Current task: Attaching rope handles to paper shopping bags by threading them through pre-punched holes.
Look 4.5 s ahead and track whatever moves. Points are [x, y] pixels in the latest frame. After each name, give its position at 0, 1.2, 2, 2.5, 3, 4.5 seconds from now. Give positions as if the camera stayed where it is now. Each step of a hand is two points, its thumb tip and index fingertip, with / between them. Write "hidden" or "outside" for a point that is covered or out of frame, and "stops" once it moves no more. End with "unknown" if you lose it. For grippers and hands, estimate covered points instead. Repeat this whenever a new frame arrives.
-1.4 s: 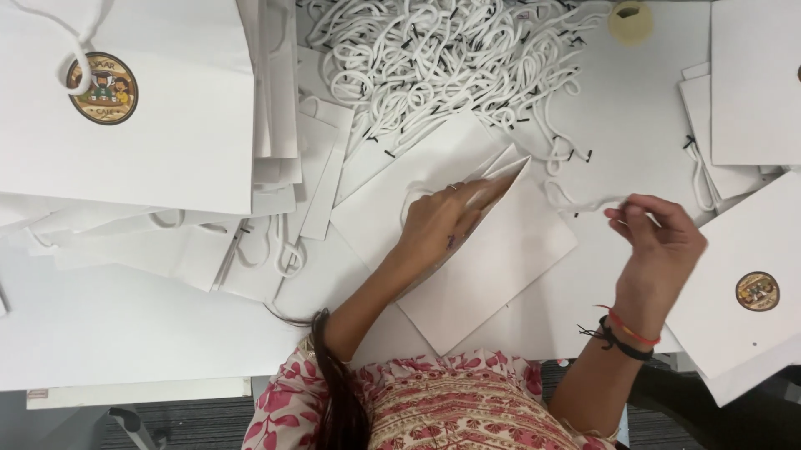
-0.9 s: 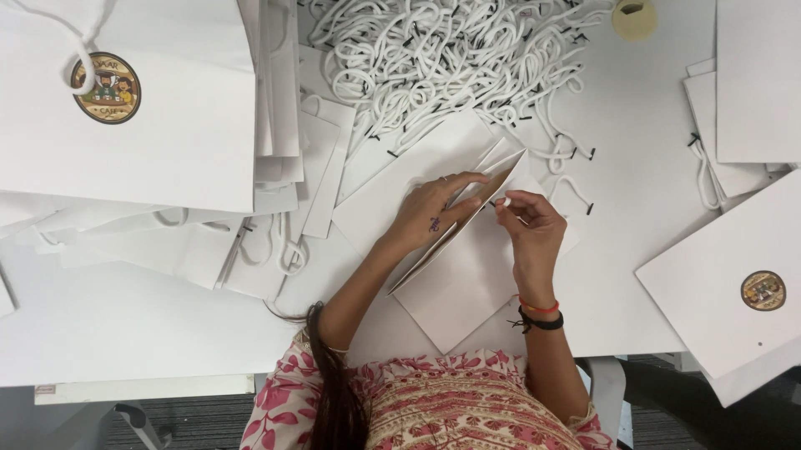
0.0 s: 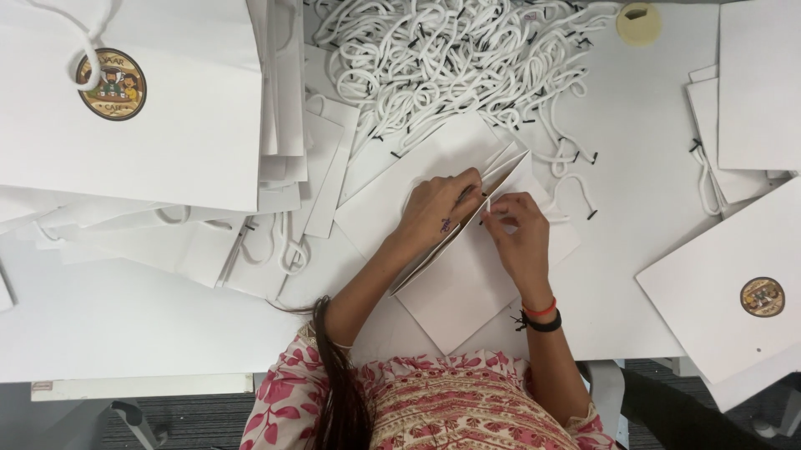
white rope handle with black tips: [554, 191] [510, 245] [510, 258] [513, 304] [529, 231] [549, 251]
left hand: [478, 194]/[470, 195] [449, 232]/[464, 221] [431, 246]/[465, 233] [427, 249]/[430, 250] [434, 253]/[448, 237] [440, 250]/[451, 234]
right hand: [484, 215]/[486, 210] [506, 250]/[509, 232] [500, 275]/[508, 274] [516, 303]/[515, 292] [545, 247]/[545, 228] [584, 242]/[589, 246]

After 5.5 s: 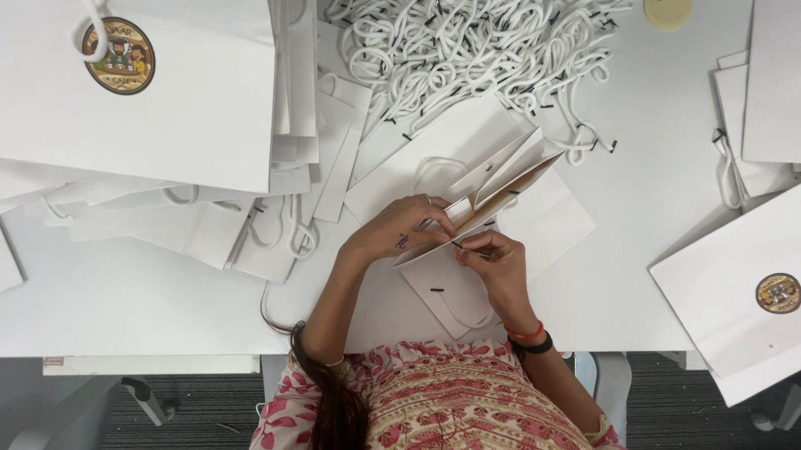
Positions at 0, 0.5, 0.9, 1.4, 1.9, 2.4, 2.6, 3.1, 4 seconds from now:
white paper bag with round logo: [473, 219] [475, 220] [473, 219] [474, 215] [476, 215] [493, 217] [524, 217] [645, 226] [516, 94]
white rope handle with black tips: [496, 234] [495, 233] [493, 232] [478, 247] [573, 255] [475, 267] [487, 274] hidden hidden
white rope handle with black tips: [482, 320] [482, 320] [482, 320] [482, 320] [482, 320] [482, 320] [482, 320] [465, 290] [452, 268]
left hand: [446, 242]/[449, 237] [447, 243]/[448, 238] [445, 247]/[448, 239] [450, 228]/[443, 224] [455, 237]/[459, 215] [452, 241]/[464, 212] [461, 241]/[474, 213] [428, 213]/[433, 198] [444, 250]/[448, 249]
right hand: [462, 252]/[463, 246] [460, 254]/[462, 249] [458, 252]/[458, 248] [452, 242]/[465, 218] [591, 259]/[580, 262] [601, 235]/[616, 224] [621, 257]/[593, 245] [745, 288]/[738, 234] [640, 158]/[607, 106]

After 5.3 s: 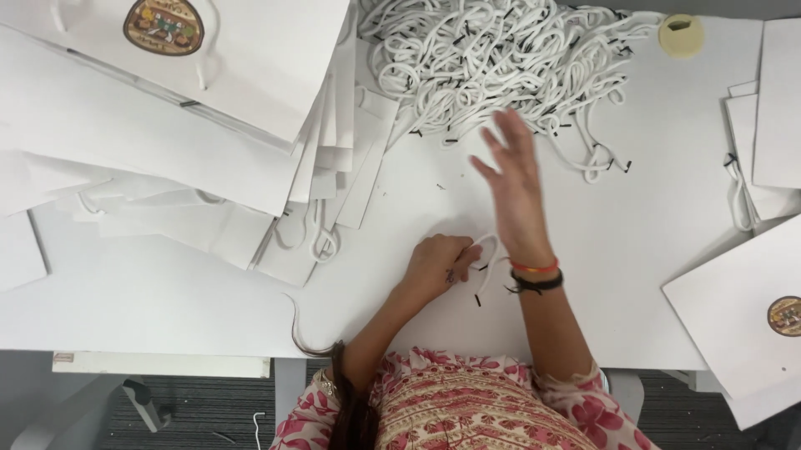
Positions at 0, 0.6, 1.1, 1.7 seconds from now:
white rope handle with black tips: [494, 241] [525, 237] [541, 231] [520, 243]
left hand: [475, 251]/[468, 265] [489, 251]/[485, 230] [486, 236]/[488, 228] [486, 233]/[487, 233]
right hand: [502, 150]/[513, 112] [702, 293]/[751, 306] [548, 250]/[553, 233] [500, 233]/[494, 218]

